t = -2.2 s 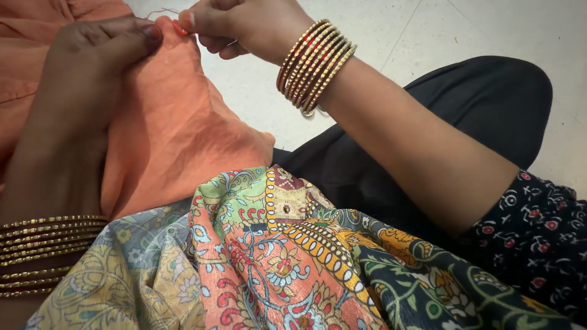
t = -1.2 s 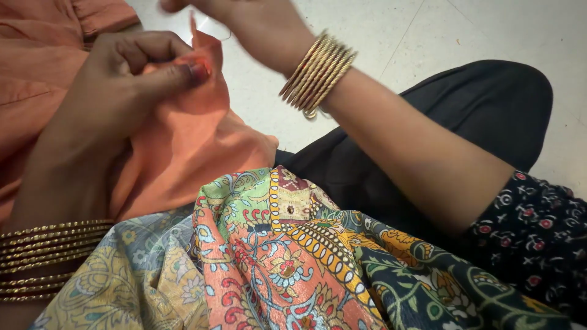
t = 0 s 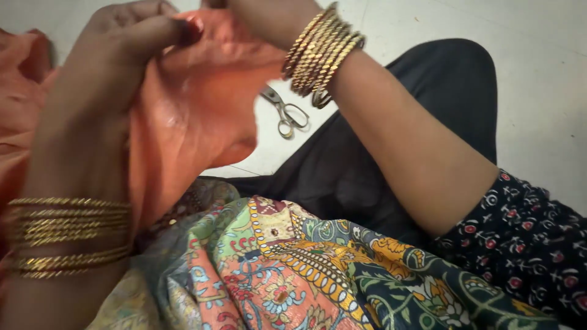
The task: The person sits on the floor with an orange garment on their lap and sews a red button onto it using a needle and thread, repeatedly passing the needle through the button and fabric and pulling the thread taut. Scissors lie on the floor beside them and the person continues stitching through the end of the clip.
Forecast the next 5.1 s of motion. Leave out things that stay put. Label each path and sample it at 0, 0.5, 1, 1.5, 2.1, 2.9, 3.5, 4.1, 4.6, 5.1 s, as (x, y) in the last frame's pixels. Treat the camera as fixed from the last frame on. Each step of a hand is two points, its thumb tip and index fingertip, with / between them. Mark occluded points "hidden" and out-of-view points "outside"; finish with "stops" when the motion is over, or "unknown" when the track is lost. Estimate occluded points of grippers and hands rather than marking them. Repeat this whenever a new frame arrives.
orange garment: (179, 128) (206, 178) (193, 170) (228, 124) (228, 139) (217, 134) (214, 131) (219, 133) (224, 137) (223, 131)
red button: (195, 26) (223, 66) (248, 101) (250, 94) (252, 84) (228, 77) (227, 70) (230, 69) stops
sewing needle with thread: hidden (215, 45) (222, 47) (237, 41) (256, 34) hidden hidden hidden hidden hidden
left hand: (185, 33)/(184, 45) (240, 98)/(250, 101) (238, 95)/(251, 103) (266, 24)/(258, 50) (237, 78)/(234, 87) (218, 72)/(215, 91) (208, 56)/(210, 76) (195, 75)/(206, 77) (222, 67)/(219, 78) (221, 70)/(212, 78)
right hand: outside/(191, 30) (220, 48)/(223, 41) (238, 49)/(241, 53) outside (267, 38)/(262, 52) (269, 89)/(249, 95) (262, 86)/(245, 91) (255, 84)/(236, 89) (251, 84)/(236, 94) (252, 70)/(234, 68)

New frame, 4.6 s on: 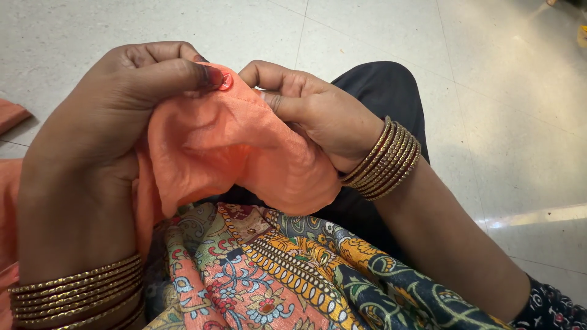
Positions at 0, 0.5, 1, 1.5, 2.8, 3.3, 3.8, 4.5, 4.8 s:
orange garment: (209, 151) (209, 144) (195, 153) (196, 157) (189, 159) (167, 154) (168, 153) (173, 157) (173, 154)
red button: (224, 81) (223, 76) (218, 80) (213, 83) (198, 63) (161, 59) (168, 60) (187, 59) (190, 58)
sewing needle with thread: hidden hidden hidden hidden (205, 70) (208, 100) (203, 81) (196, 55) (204, 64)
left hand: (210, 74)/(206, 85) (209, 76)/(198, 84) (185, 71)/(189, 85) (192, 79)/(198, 91) (186, 56)/(184, 69) (150, 57)/(151, 71) (154, 57)/(156, 67) (173, 60)/(177, 71) (167, 63)/(180, 67)
right hand: (245, 95)/(227, 105) (248, 81)/(225, 75) (210, 83)/(209, 61) (224, 68)/(228, 67) (208, 76)/(207, 79) (209, 114)/(202, 113) (249, 58)/(239, 35) (217, 65)/(215, 64) (221, 65)/(218, 65)

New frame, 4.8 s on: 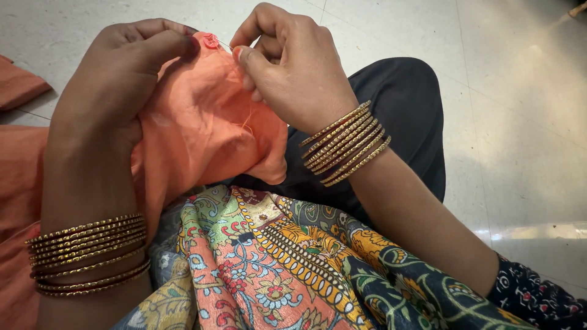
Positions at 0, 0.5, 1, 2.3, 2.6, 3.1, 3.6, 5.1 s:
orange garment: (188, 133) (192, 133) (199, 142) (198, 131) (196, 132) (197, 132) (196, 137) (189, 164)
red button: (211, 40) (214, 47) (224, 61) (217, 43) (223, 44) (222, 51) hidden (215, 133)
sewing needle with thread: (225, 47) (223, 50) (230, 65) hidden hidden hidden hidden (347, 53)
left hand: (189, 44)/(201, 49) (198, 46)/(201, 45) (212, 56)/(218, 50) (197, 45)/(213, 38) (211, 45)/(216, 36) (210, 39)/(221, 42) (214, 53)/(220, 49) (206, 130)/(217, 131)
right hand: (241, 48)/(238, 48) (242, 57)/(240, 55) (241, 67)/(247, 68) (238, 11)/(220, 44) (236, 10)/(203, 39) (236, 34)/(208, 45) (248, 18)/(210, 52) outside/(384, 7)

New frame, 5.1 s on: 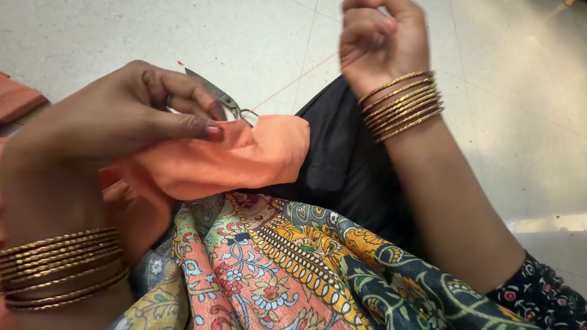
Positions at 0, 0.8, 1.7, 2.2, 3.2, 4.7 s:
orange garment: (188, 165) (161, 115) (172, 133) (178, 131) (180, 130) (184, 130)
red button: (214, 133) (168, 28) (206, 65) (200, 70) (205, 66) (212, 69)
sewing needle with thread: (344, 50) (378, 49) hidden hidden hidden hidden
left hand: (205, 130)/(215, 131) (132, 66)/(145, 47) (184, 57)/(196, 77) (179, 57)/(192, 73) (191, 49)/(204, 65) (198, 63)/(212, 87)
right hand: outside/(380, 3) outside/(418, 6) (217, 57)/(198, 54) (241, 74)/(216, 81) stops

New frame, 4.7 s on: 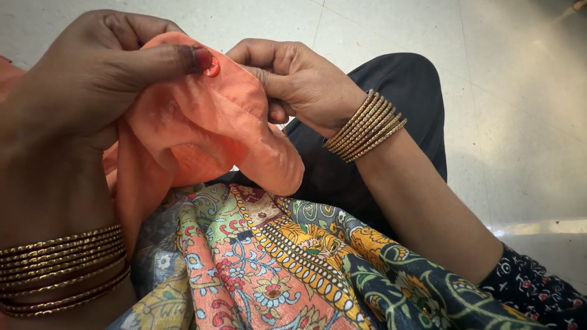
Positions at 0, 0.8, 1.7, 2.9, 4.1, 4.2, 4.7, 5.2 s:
orange garment: (183, 128) (184, 127) (185, 125) (178, 128) (174, 127) (178, 129) (183, 123) (171, 118)
red button: (212, 67) (215, 64) (215, 65) (200, 52) (200, 45) (202, 48) (197, 46) (187, 26)
sewing needle with thread: hidden hidden hidden hidden (200, 56) (205, 59) (246, 44) (252, 37)
left hand: (197, 60)/(212, 85) (208, 54)/(213, 80) (208, 57)/(210, 82) (187, 44)/(199, 54) (185, 37)/(191, 48) (188, 39)/(191, 50) (182, 39)/(185, 51) (160, 17)/(165, 35)
right hand: (240, 72)/(220, 77) (241, 74)/(223, 80) (245, 75)/(223, 80) (246, 23)/(241, 29) (204, 70)/(219, 68) (211, 68)/(213, 61) (249, 25)/(245, 24) (277, 27)/(263, 28)

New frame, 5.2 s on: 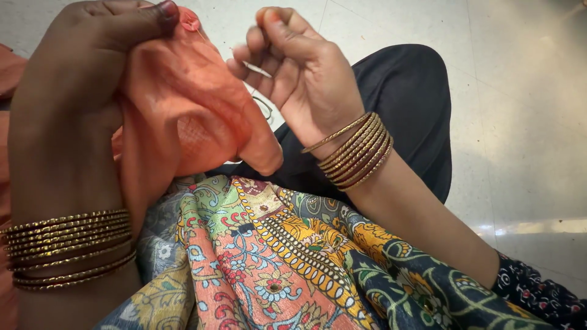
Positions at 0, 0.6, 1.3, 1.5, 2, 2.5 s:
orange garment: (174, 115) (154, 105) (142, 115) (137, 110) (155, 148) (153, 150)
red button: (189, 21) (139, 4) (185, 34) (176, 30) (192, 31) (176, 28)
sewing needle with thread: (255, 32) (194, 119) (151, 138) (148, 142) (149, 118) (148, 108)
left hand: (163, 13)/(168, 31) outside/(127, 12) (171, 31)/(173, 23) (160, 29)/(158, 23) (148, 20)/(166, 24) (169, 43)/(153, 19)
right hand: (279, 22)/(266, 23) (203, 125)/(206, 118) (161, 149)/(164, 146) (162, 154)/(161, 149) (165, 126)/(158, 127) (162, 120)/(155, 120)

